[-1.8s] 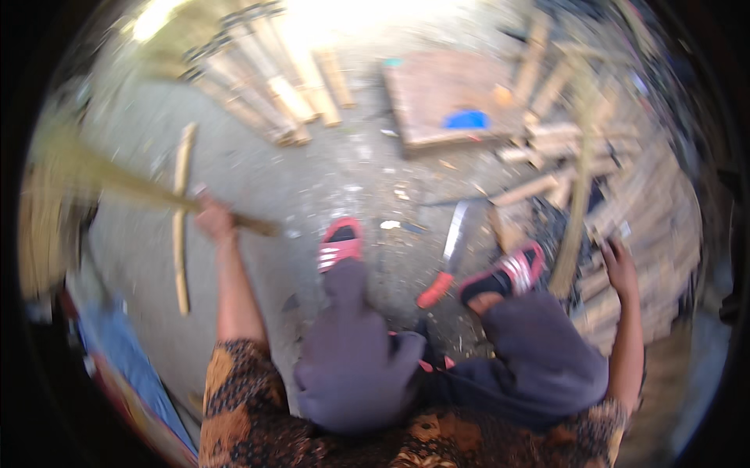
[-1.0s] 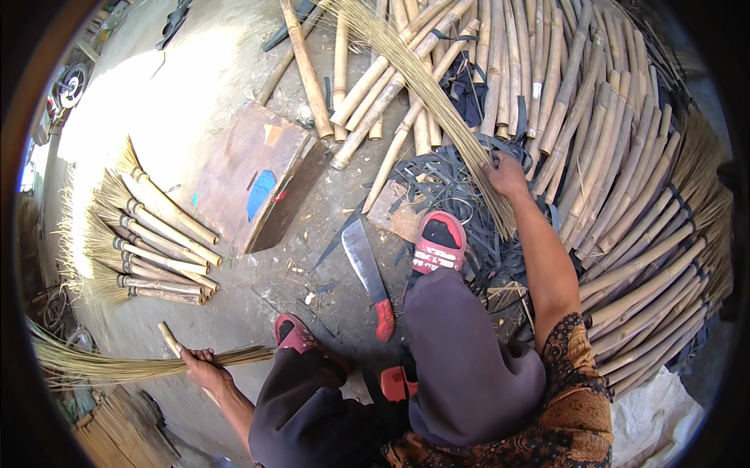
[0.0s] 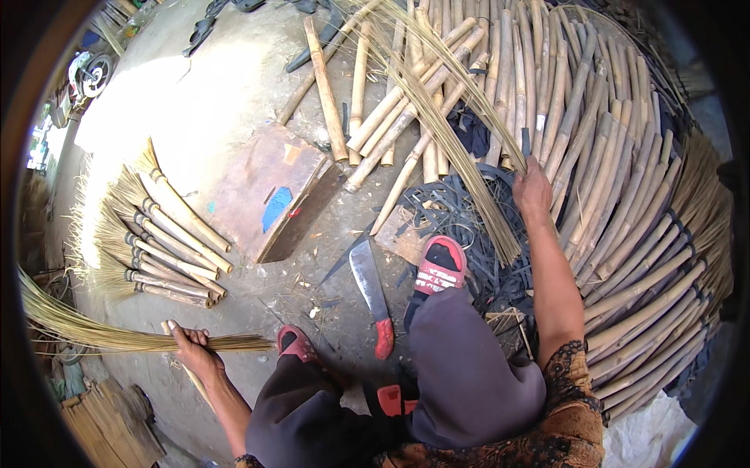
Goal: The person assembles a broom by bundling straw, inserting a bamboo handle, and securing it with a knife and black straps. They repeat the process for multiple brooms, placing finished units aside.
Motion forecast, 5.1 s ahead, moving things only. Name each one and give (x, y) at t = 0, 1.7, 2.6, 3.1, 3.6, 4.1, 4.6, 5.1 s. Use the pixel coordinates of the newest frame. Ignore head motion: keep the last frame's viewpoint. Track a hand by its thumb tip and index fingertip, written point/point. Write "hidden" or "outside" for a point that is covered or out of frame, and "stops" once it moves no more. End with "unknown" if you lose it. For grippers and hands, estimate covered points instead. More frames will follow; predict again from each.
long straw bundle: (129, 340) (82, 394) (154, 371) (103, 402) (69, 372) (86, 416) (87, 354) (129, 321)
bamboo broom handle with bristles: hidden hidden hidden hidden hidden hidden (666, 425) (658, 313)
left hand: (169, 323)/(182, 332) (142, 387)/(135, 376) (188, 367)/(199, 368) (139, 405)/(154, 402) (121, 396)/(153, 401) (97, 387)/(134, 416) (81, 315)/(106, 352) (114, 288)/(130, 310)

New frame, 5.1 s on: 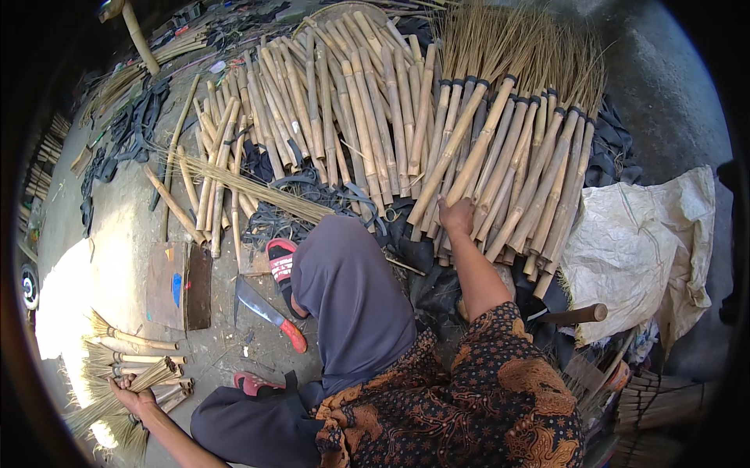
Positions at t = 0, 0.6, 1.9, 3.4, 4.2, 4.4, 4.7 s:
long straw bundle: (123, 395) (127, 418) outside (182, 400) (190, 444) (187, 441) (183, 436)
bamboo broom handle with bristles: (480, 146) (484, 107) (192, 390) (220, 409) hidden hidden hidden
left hand: (106, 374)/(120, 386) (109, 398)/(123, 408) outside (234, 438)/(230, 417) (182, 404)/(183, 410) (183, 400)/(183, 405) (178, 403)/(179, 404)
right hand: (445, 203)/(466, 203) (433, 158)/(436, 163) (212, 396)/(200, 382) (222, 365)/(220, 357) (192, 387)/(197, 382) (192, 393)/(194, 388) (212, 401)/(195, 397)

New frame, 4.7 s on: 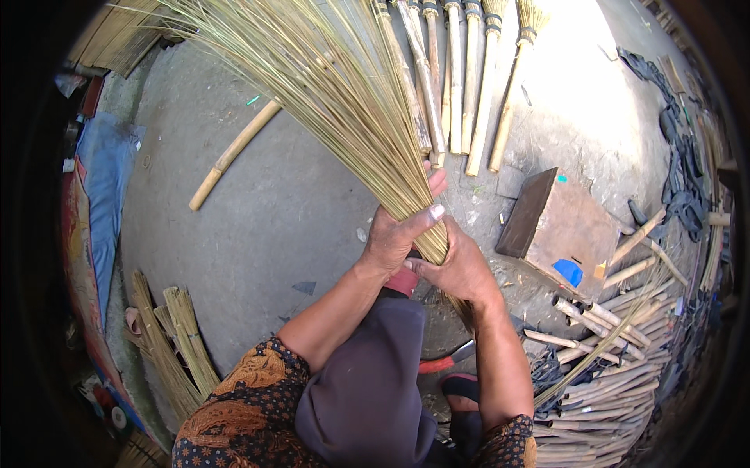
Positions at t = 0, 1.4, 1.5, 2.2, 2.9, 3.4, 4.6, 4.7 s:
long straw bundle: (357, 135) (371, 136) (374, 144) (378, 139) (384, 271) (440, 276) (428, 276) (425, 276)
bamboo broom handle with bristles: hidden hidden hidden hidden (543, 343) (554, 301) (537, 288) (534, 289)
black rubber strap: hidden hidden hidden hidden hidden (582, 432) (571, 407) (569, 406)
left hand: (438, 208)/(425, 168) (442, 224)/(436, 189) (443, 222)/(437, 192) (445, 212)/(439, 198) (383, 290)/(385, 257) (395, 284)/(396, 267) (382, 290)/(383, 273) (381, 291)/(381, 274)
right hand: (412, 265)/(426, 215) (426, 265)/(425, 244) (424, 264)/(424, 240) (427, 259)/(426, 241) (415, 283)/(415, 275) (558, 347)/(564, 342) (550, 395)/(553, 395) (549, 394)/(549, 396)

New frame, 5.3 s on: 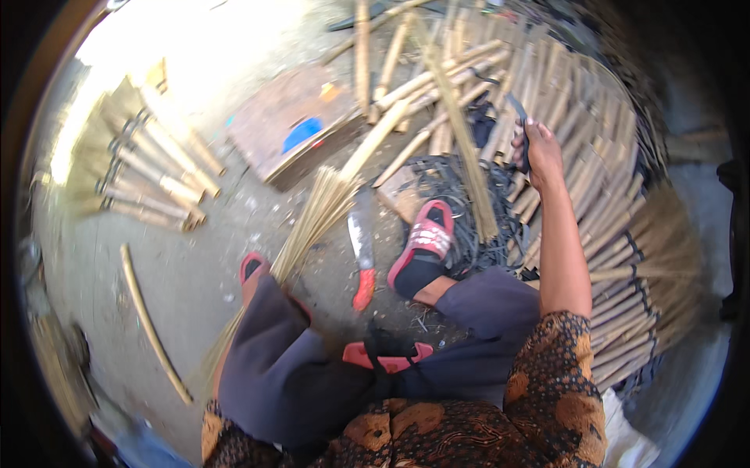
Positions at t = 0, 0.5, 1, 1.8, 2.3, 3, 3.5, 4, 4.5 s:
long straw bundle: (291, 252) (255, 314) (248, 316) (250, 311) (253, 312) (257, 322) (252, 317) stops
bamboo broom handle with bristles: (367, 147) (359, 160) (353, 153) (370, 157) (372, 167) (367, 170) (367, 171) (373, 168) (374, 172)
black rubber strap: (524, 135) (261, 281) (291, 291) (237, 260) (272, 284) (292, 272) (267, 271) (276, 267) (281, 270)
left hand: (277, 303)/(269, 293) (281, 275)/(270, 261) (287, 283)/(283, 271) (292, 280)/(288, 278) (301, 275)/(290, 261) (300, 273)/(299, 286) (307, 279)/(288, 272) (309, 273)/(292, 266) (304, 272)/(293, 263)
right hand: (527, 119)/(516, 124) (283, 260)/(292, 274) (327, 302)/(332, 310) (267, 255)/(280, 262) (306, 280)/(310, 290) (308, 271)/(307, 271) (286, 256)/(290, 253) (310, 264)/(319, 267) (309, 276)/(315, 273)

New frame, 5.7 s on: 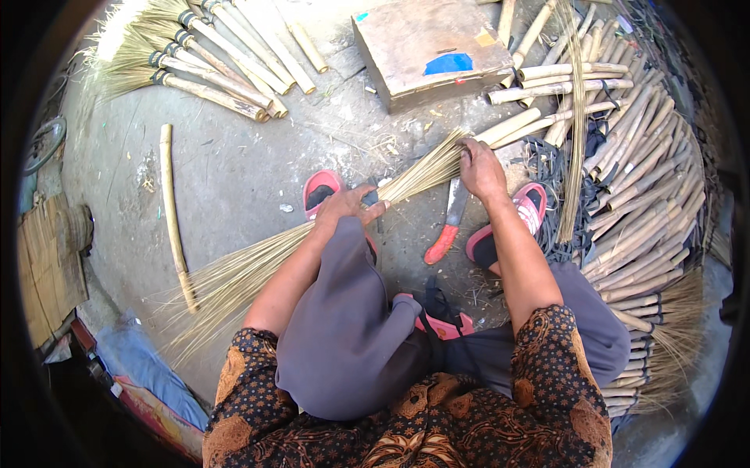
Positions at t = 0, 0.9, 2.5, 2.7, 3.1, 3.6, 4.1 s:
long straw bundle: (299, 240) (303, 233) (293, 268) (286, 267) (284, 251) (282, 253) (274, 264)
bamboo broom handle with bristles: (495, 133) (491, 135) (472, 171) (457, 175) (445, 163) (458, 153) (454, 153)
red-handled knife: (454, 213) (454, 213) (452, 201) (433, 210) (441, 216) (473, 203) (453, 207)
left hand: (387, 208)/(370, 190) (391, 209)/(378, 185) (458, 333)/(445, 321) (452, 338)/(441, 318) (410, 279)/(400, 256) (379, 220)/(373, 209) (392, 221)/(390, 202)
right hand: (465, 153)/(462, 144) (447, 210)/(479, 205) (463, 211)/(464, 216) (452, 223)/(456, 223) (446, 224)/(450, 228) (482, 206)/(484, 209) (451, 226)/(454, 226)

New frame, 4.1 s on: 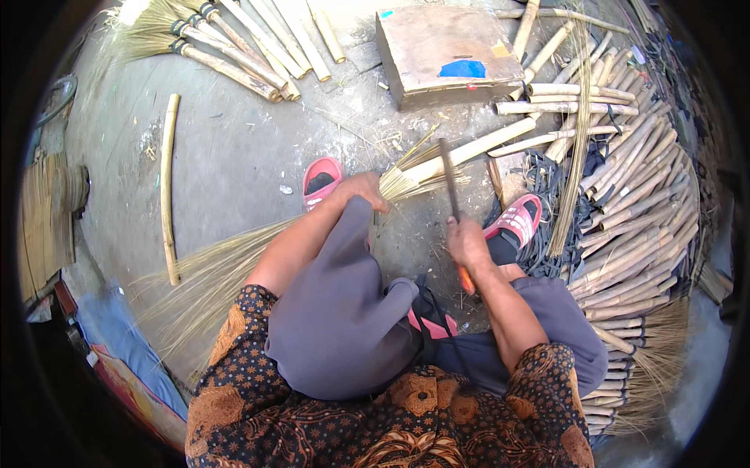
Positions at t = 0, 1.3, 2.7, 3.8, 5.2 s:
long straw bundle: (267, 243) (261, 246) (265, 238) (265, 229) (251, 241)
red-handled knife: (454, 201) (463, 189) (474, 192) (443, 207) (422, 219)
left hand: (389, 214)/(389, 196) (374, 207)/(366, 191) (386, 211)/(385, 195) (382, 206)/(373, 193) (394, 211)/(381, 198)
right hand: (446, 225)/(449, 227) (459, 205)/(460, 210) (463, 214)/(465, 214) (453, 216)/(457, 219) (429, 234)/(433, 232)

